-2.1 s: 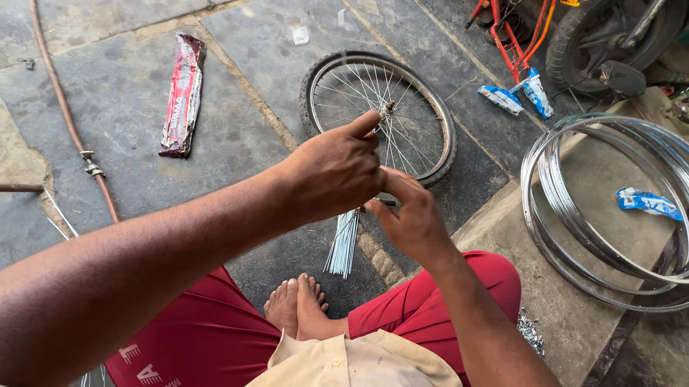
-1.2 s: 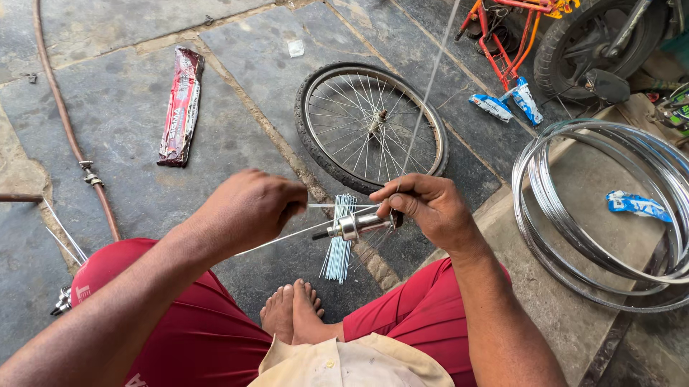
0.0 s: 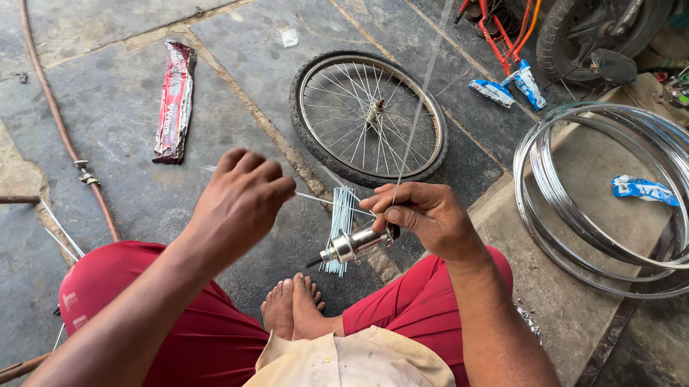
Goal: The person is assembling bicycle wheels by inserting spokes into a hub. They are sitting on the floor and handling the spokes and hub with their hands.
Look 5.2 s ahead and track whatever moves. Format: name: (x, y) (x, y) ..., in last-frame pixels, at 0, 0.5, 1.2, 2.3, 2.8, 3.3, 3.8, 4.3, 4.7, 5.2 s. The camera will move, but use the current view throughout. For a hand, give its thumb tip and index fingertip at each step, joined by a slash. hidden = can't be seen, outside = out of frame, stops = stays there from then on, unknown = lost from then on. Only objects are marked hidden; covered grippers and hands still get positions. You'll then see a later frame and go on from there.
silver wheel hub with spokes: (361, 242) (355, 220) (287, 101) (111, 301) (84, 298) stops
bundle of loose spokes: (341, 227) (341, 227) (341, 227) (341, 227) (341, 227) (338, 226) (332, 212) (314, 222) (323, 232) (324, 217)
left hand: (286, 195)/(281, 195) (326, 279)/(330, 227) (241, 152)/(232, 147) (110, 336)/(104, 337) (119, 338)/(80, 344) unknown
right hand: (388, 214)/(378, 206) (392, 191)/(381, 184) (318, 83)/(311, 78) (323, 225)/(320, 222) (359, 234)/(368, 227) (330, 221)/(352, 218) (327, 225)/(335, 227) (301, 229)/(301, 221) (300, 230)/(300, 227) (315, 234)/(327, 229)

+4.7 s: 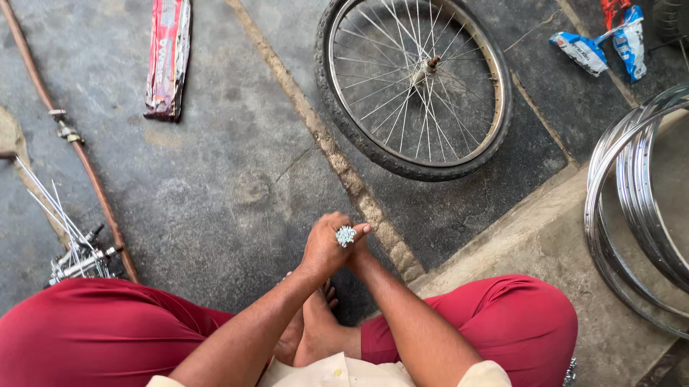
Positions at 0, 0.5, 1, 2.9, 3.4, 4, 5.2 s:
bundle of loose spokes: (344, 238) (345, 212) (372, 211) (375, 198) (368, 223) (406, 209) outside
bicycle wheel with black tire: (417, 77) (417, 77) (417, 77) (303, 74) (120, 86) (182, 167) (256, 206)
left hand: (375, 229)/(355, 232) (356, 206)/(345, 200) (366, 222)/(364, 204) outside (193, 199)/(223, 180) (303, 254)/(330, 257) (328, 266)/(341, 277)
right hand: (316, 221)/(317, 216) (333, 224)/(347, 218) (360, 225)/(383, 212) (357, 205)/(377, 195) (356, 207)/(384, 211) (409, 194)/(415, 196) (518, 381)/(517, 376)

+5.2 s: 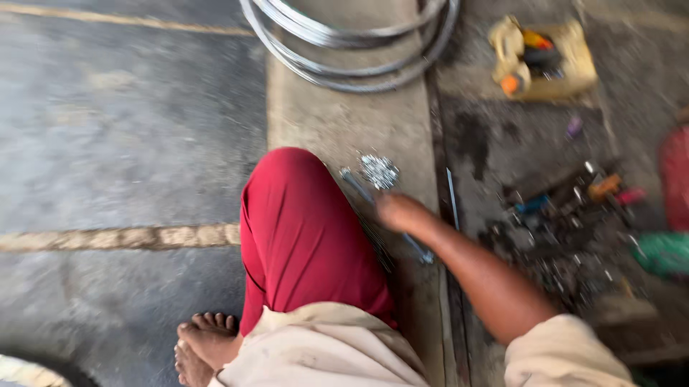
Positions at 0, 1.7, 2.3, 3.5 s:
bicycle wheel with black tire: (27, 374) outside outside outside
left hand: (177, 315)/(202, 305) outside outside unknown
right hand: (379, 211)/(380, 206) (79, 132)/(69, 50) outside outside

